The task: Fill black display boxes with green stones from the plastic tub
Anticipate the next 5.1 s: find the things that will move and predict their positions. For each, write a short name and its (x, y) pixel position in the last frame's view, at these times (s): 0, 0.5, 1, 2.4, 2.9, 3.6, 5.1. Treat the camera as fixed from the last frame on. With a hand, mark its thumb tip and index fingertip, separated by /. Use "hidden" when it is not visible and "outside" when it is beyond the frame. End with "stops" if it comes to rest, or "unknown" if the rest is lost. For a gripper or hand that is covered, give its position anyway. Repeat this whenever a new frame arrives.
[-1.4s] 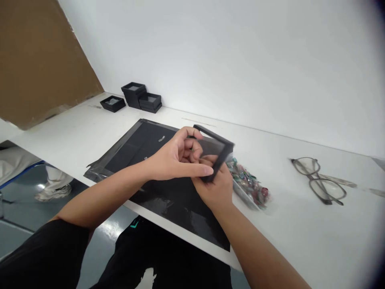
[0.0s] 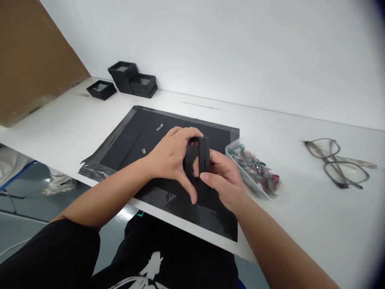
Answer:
black hinged display box: (199, 159) (199, 152) (205, 162) (183, 141) (185, 145) stops
left hand: (195, 201)/(205, 140) (200, 157)/(189, 159) (210, 198)/(215, 154) (178, 145)/(189, 99) (179, 126)/(181, 117) (177, 122)/(170, 105) (208, 178)/(216, 178)
right hand: (201, 174)/(202, 175) (215, 153)/(215, 153) (218, 155)/(217, 161) (207, 154)/(205, 161) (188, 164)/(198, 172) (258, 171)/(255, 167) (261, 154)/(256, 151)

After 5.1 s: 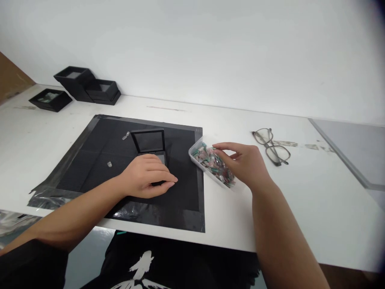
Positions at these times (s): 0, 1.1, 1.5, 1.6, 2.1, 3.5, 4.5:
small pale green stone: hidden (180, 187) (176, 183) (176, 180) (162, 166) hidden hidden
small pale green stone: hidden (183, 186) (179, 182) (178, 179) (219, 142) (244, 163) (241, 161)
left hand: (172, 183)/(177, 182) (178, 192)/(182, 185) (176, 188)/(178, 187) (172, 183)/(175, 183) (157, 171)/(159, 173) (152, 161)/(156, 161) (143, 156)/(151, 159)
right hand: (216, 152)/(213, 149) (185, 189)/(179, 186) (180, 185)/(174, 184) (182, 179)/(177, 177) (216, 146)/(220, 141) (241, 167)/(240, 168) (239, 164)/(236, 168)

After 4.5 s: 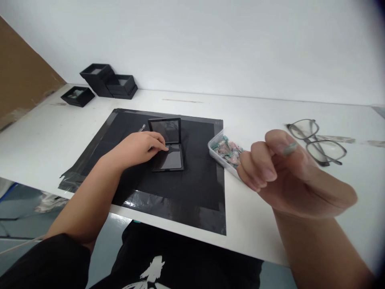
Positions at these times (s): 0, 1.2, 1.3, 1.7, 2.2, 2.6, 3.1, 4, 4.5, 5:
small pale green stone: (290, 149) (275, 159) (273, 158) (271, 164) (263, 163) (251, 163) (209, 180) (205, 190) (207, 197) (206, 195)
left hand: (159, 148)/(166, 152) (158, 147)/(164, 149) (160, 149)/(163, 149) (167, 154)/(169, 152) (163, 152)/(165, 153) (155, 148)/(161, 154) (202, 186)/(208, 177) (203, 195)/(204, 192) (205, 205)/(201, 194) (202, 206)/(200, 198)
right hand: (288, 152)/(279, 160) (278, 165)/(267, 168) (276, 164)/(265, 169) (272, 167)/(263, 172) (264, 166)/(256, 170) (251, 166)/(244, 170) (209, 183)/(210, 187) (207, 196)/(209, 197) (212, 202)/(214, 202) (207, 204)/(208, 203)

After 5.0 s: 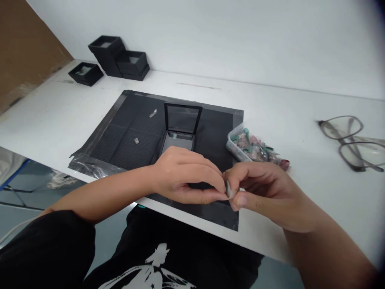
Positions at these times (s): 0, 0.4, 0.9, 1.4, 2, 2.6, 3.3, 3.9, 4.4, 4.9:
small pale green stone: (229, 189) (230, 196) (227, 198) (220, 185) (208, 165) (221, 179) (209, 151) (176, 138) stops
left hand: (224, 200)/(223, 192) (225, 203)/(225, 189) (224, 203)/(211, 189) (214, 168)/(204, 168) (210, 160)/(202, 169) (233, 178)/(218, 179) (130, 69)/(134, 118) (171, 124)/(162, 122) (169, 138)/(163, 128) (171, 136)/(162, 131)
right hand: (230, 199)/(232, 198) (230, 200)/(233, 203) (227, 203)/(228, 204) (269, 142)/(277, 141) (250, 149)/(254, 141) (216, 177)/(216, 163) (207, 157)/(208, 151) (178, 141)/(180, 138) (174, 141)/(177, 137) (176, 138)/(179, 136)

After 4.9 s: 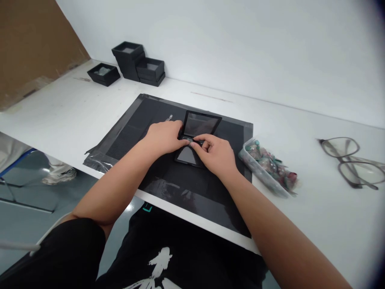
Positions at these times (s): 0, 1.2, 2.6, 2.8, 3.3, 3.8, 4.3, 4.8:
clear plastic tub of stones: (269, 167) (269, 167) (256, 175) (254, 175) (250, 173) (250, 172) (253, 173) (249, 172)
left hand: (187, 141)/(178, 135) (195, 124)/(180, 122) (235, 180)/(237, 178) (234, 180)/(235, 174) (231, 178)/(232, 171) (236, 178)/(234, 173) (239, 185)/(235, 181) (242, 198)/(237, 187)
right hand: (193, 143)/(193, 141) (207, 149)/(203, 148) (271, 180)/(262, 178) (262, 175)/(250, 165) (264, 175)/(261, 174) (266, 175)/(264, 176) (274, 165)/(262, 166) (251, 179)/(243, 176)

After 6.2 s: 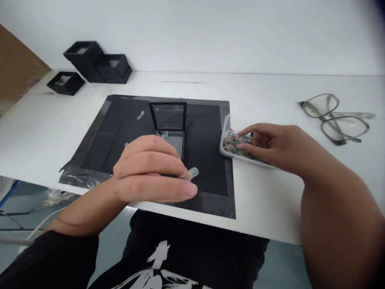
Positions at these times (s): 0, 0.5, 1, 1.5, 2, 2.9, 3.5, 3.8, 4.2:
clear plastic tub of stones: (248, 145) (235, 161) (236, 163) (235, 165) (235, 165) (240, 167) (229, 165) stops
dark green stone: hidden hidden hidden hidden hidden (257, 164) (223, 181) (221, 176) (219, 170)
left hand: (189, 181)/(182, 166) (200, 172)/(214, 179) (207, 164)/(214, 165) (209, 163)/(213, 162) (209, 163)/(215, 162) (225, 181)/(229, 155) (231, 193)/(228, 177) (228, 188)/(227, 172) (224, 177)/(226, 164)
right hand: (240, 146)/(243, 141) (225, 174)/(221, 174) (219, 169)/(213, 170) (216, 170)/(219, 177) (216, 171)/(220, 179) (255, 160)/(249, 159) (225, 176)/(218, 182) (222, 173)/(219, 180) (220, 164)/(219, 176)

